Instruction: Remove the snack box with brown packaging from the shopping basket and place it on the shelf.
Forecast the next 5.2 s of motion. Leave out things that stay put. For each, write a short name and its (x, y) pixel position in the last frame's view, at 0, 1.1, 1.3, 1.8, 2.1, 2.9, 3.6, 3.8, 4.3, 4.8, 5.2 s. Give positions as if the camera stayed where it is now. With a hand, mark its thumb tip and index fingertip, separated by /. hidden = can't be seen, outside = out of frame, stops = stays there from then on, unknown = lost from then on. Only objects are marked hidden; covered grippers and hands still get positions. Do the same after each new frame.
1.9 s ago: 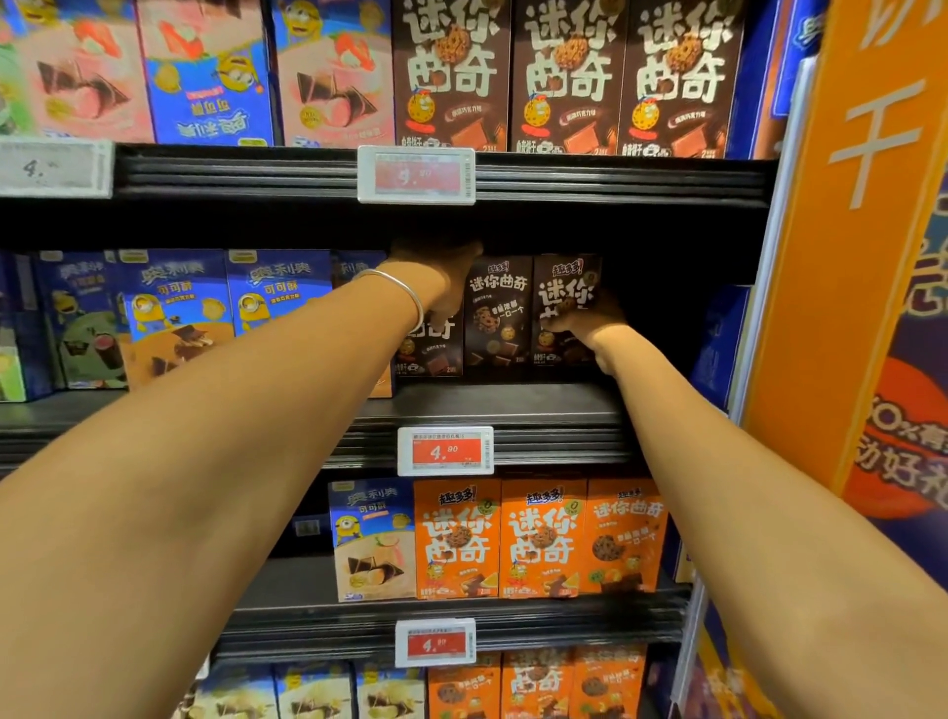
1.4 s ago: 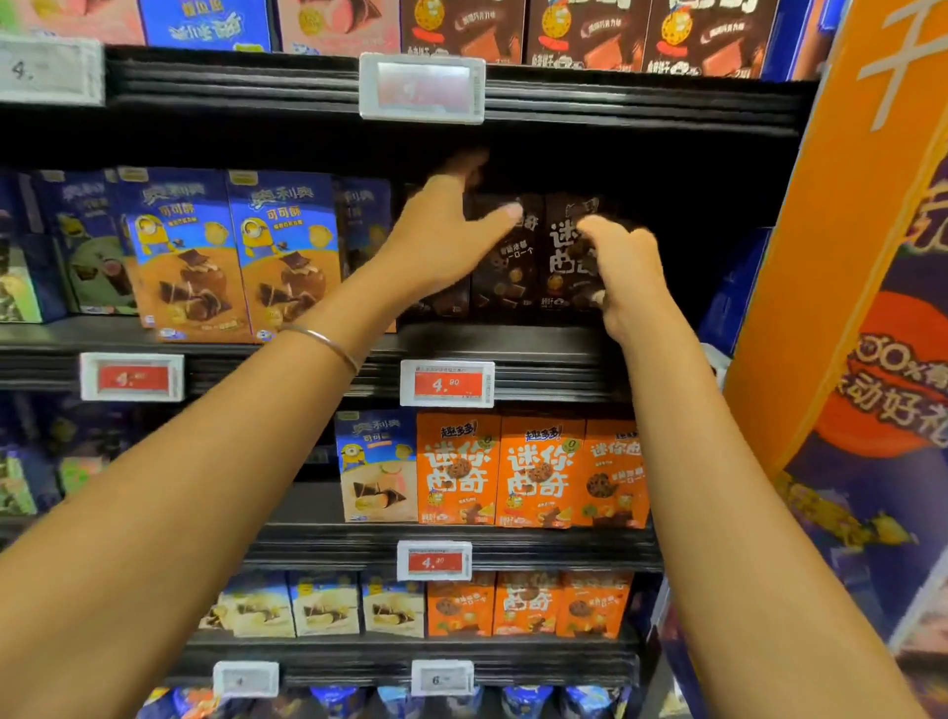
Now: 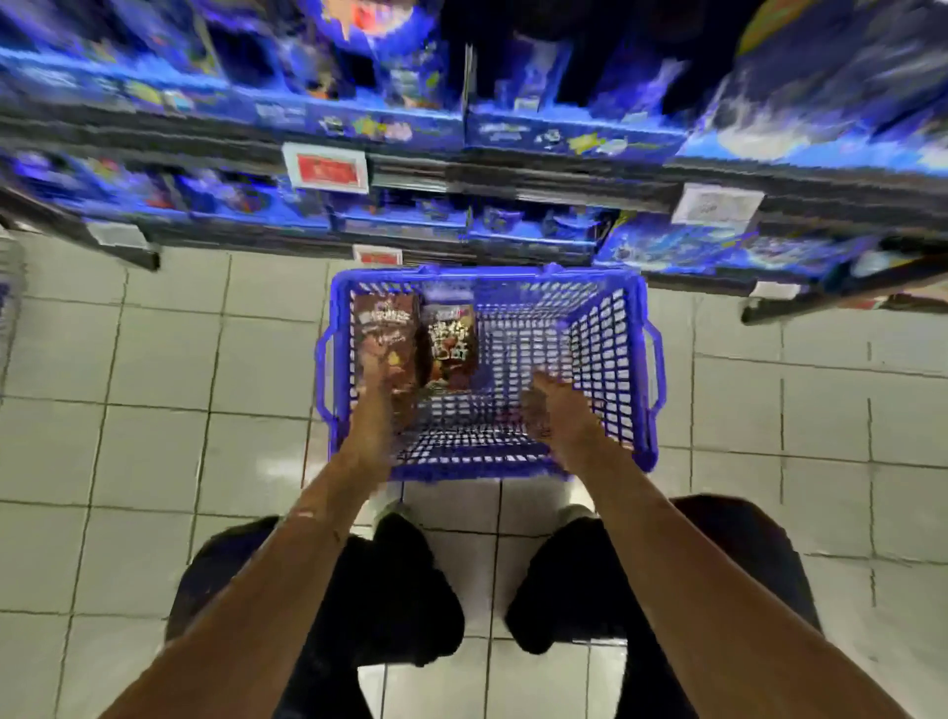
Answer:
brown mini cookie box: (449, 344) (448, 360) (448, 359) (474, 353) (500, 358) (462, 305) (460, 302) (461, 309) (443, 330) hidden hidden
brown mini cookie box: hidden hidden hidden (476, 388) (500, 401) (465, 358) (465, 355) (465, 361) (449, 389) (416, 639) hidden
brown mini cookie box: hidden hidden hidden (476, 400) (496, 406) (462, 367) (460, 366) (461, 370) (448, 402) (405, 703) hidden
brown cookie box with small lettering: (384, 338) (384, 338) (384, 338) (384, 338) (384, 338) (384, 338) (387, 357) (446, 375) (553, 348) hidden hidden
left hand: (370, 356)/(419, 376) (407, 369)/(452, 385) (409, 369)/(452, 385) (427, 364)/(455, 389) (476, 358)/(458, 351) (455, 324)/(438, 281) (451, 313)/(452, 289) (458, 321)/(470, 299) (438, 334)/(449, 323) unknown
right hand: (533, 376)/(527, 394) (442, 358)/(444, 364) (441, 365)/(440, 368) (470, 358)/(467, 357) (498, 370)/(488, 350) (513, 326)/(495, 333) (408, 378)/(414, 375) (447, 375)/(463, 371) (548, 377)/(552, 370) unknown

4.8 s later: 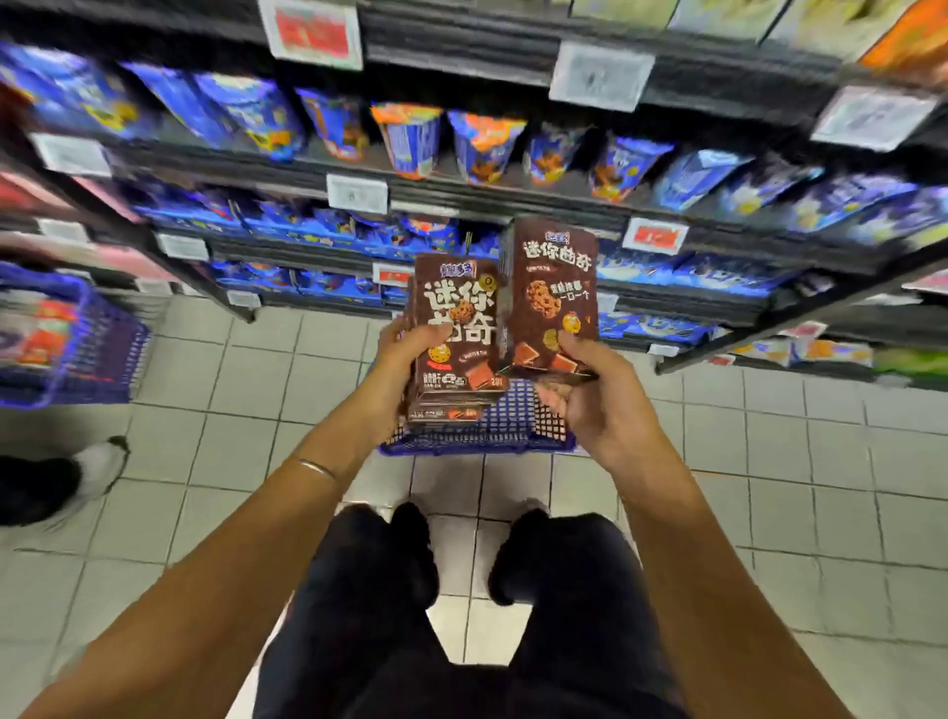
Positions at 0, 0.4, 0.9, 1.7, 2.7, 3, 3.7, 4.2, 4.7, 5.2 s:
brown mini cookie box: (456, 323) (557, 95) hidden hidden hidden hidden hidden hidden hidden hidden
brown mini cookie box: (449, 400) (593, 275) hidden hidden hidden hidden hidden hidden hidden hidden
brown mini cookie box: (446, 414) (561, 273) hidden hidden hidden hidden hidden hidden hidden hidden
brown cookie box with small lettering: (551, 299) outside hidden hidden hidden hidden hidden hidden hidden hidden
left hand: (451, 335)/(428, 328) (639, 32)/(523, 34) unknown
right hand: (555, 341)/(548, 337) (806, 155)/(750, 131) unknown

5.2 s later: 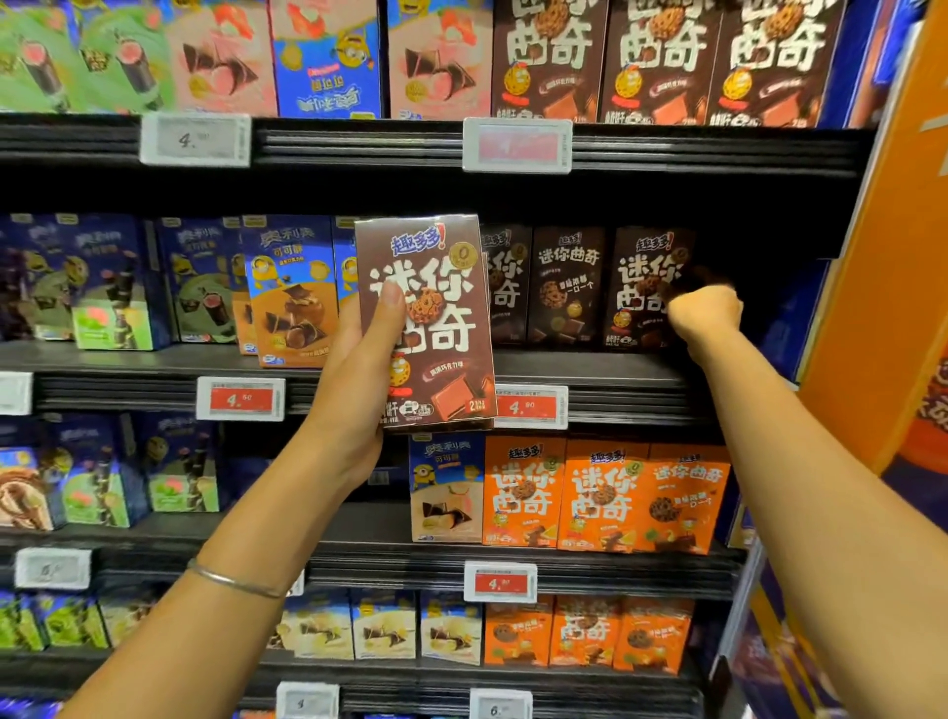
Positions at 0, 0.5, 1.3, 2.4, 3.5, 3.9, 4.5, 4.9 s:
brown mini cookie box: (425, 320) (433, 323) (448, 328) (512, 288) (521, 299) stops
brown mini cookie box: hidden hidden (382, 335) (391, 347) (620, 296) (594, 291) (584, 290) (585, 291)
left hand: (396, 286)/(402, 276) (402, 291)/(406, 278) (357, 291)/(392, 291) (339, 316)/(337, 295) (575, 295)/(549, 218) (559, 309)/(519, 259) (586, 293)/(551, 239) (576, 293)/(557, 234)
right hand: (678, 303)/(701, 299) (648, 295)/(681, 293) (466, 321)/(480, 303) (528, 291)/(551, 296) (643, 285)/(661, 279) (617, 296)/(642, 296) (601, 291)/(631, 281) (595, 296)/(618, 293)

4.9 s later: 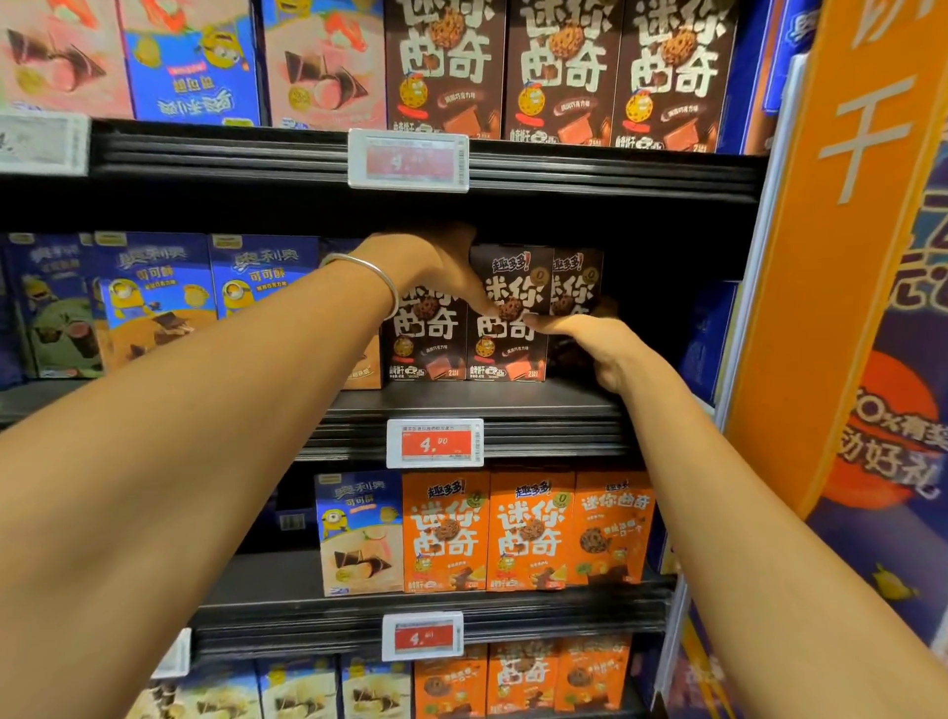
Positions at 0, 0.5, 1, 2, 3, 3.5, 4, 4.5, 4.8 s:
left hand: (497, 316)/(479, 255) (511, 303)/(479, 248) (519, 308)/(481, 255) (315, 462)/(325, 418) outside outside outside outside outside
right hand: (517, 319)/(545, 314) (518, 319)/(543, 315) (522, 318)/(552, 311) (586, 397)/(563, 376) outside outside outside outside outside

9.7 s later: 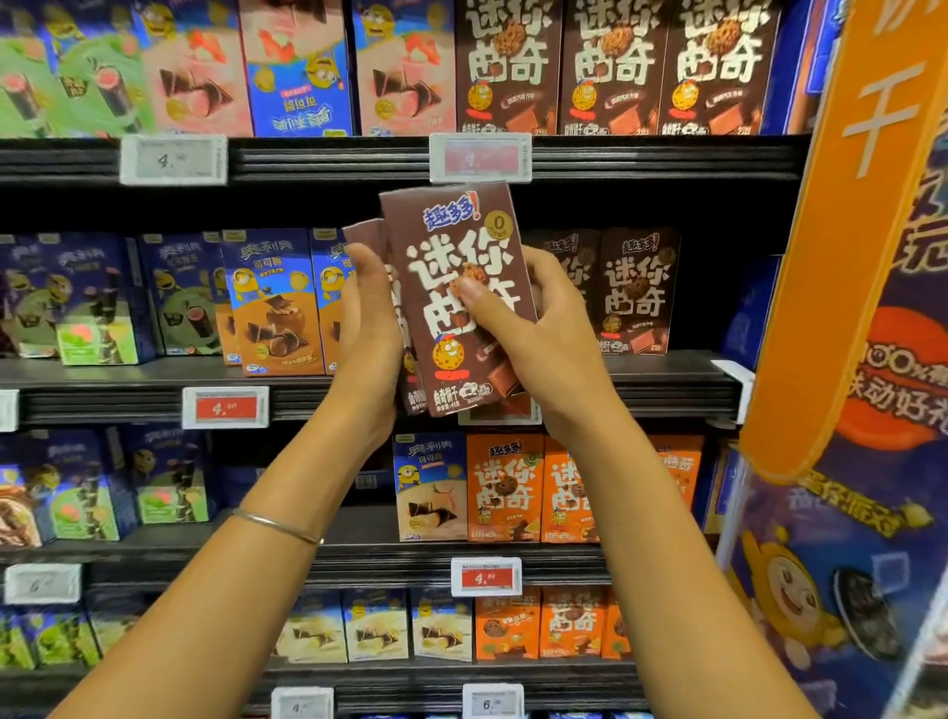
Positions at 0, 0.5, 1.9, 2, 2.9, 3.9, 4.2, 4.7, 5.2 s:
brown mini cookie box: (462, 297) (551, 302) (554, 290) (554, 290) (554, 290) hidden hidden hidden hidden
brown mini cookie box: (382, 304) (354, 309) (386, 318) (400, 317) (617, 297) (593, 282) stops
brown mini cookie box: hidden (417, 284) (454, 277) (466, 273) (425, 308) (506, 305) (610, 282) (666, 288) (664, 296)
left hand: (381, 230)/(407, 257) (321, 252)/(329, 262) (368, 263)/(373, 265) (385, 263)/(383, 262) (380, 288)/(379, 277) (462, 281)/(457, 267) (567, 258)/(553, 240) (563, 293)/(522, 218) (575, 305)/(538, 203)
right hand: (462, 285)/(490, 254) (551, 286)/(575, 273) (455, 309)/(465, 305) (423, 344)/(459, 309) (622, 308)/(650, 292) (551, 310)/(573, 290) (626, 302)/(658, 273) (684, 303)/(715, 279) (653, 302)/(694, 281)

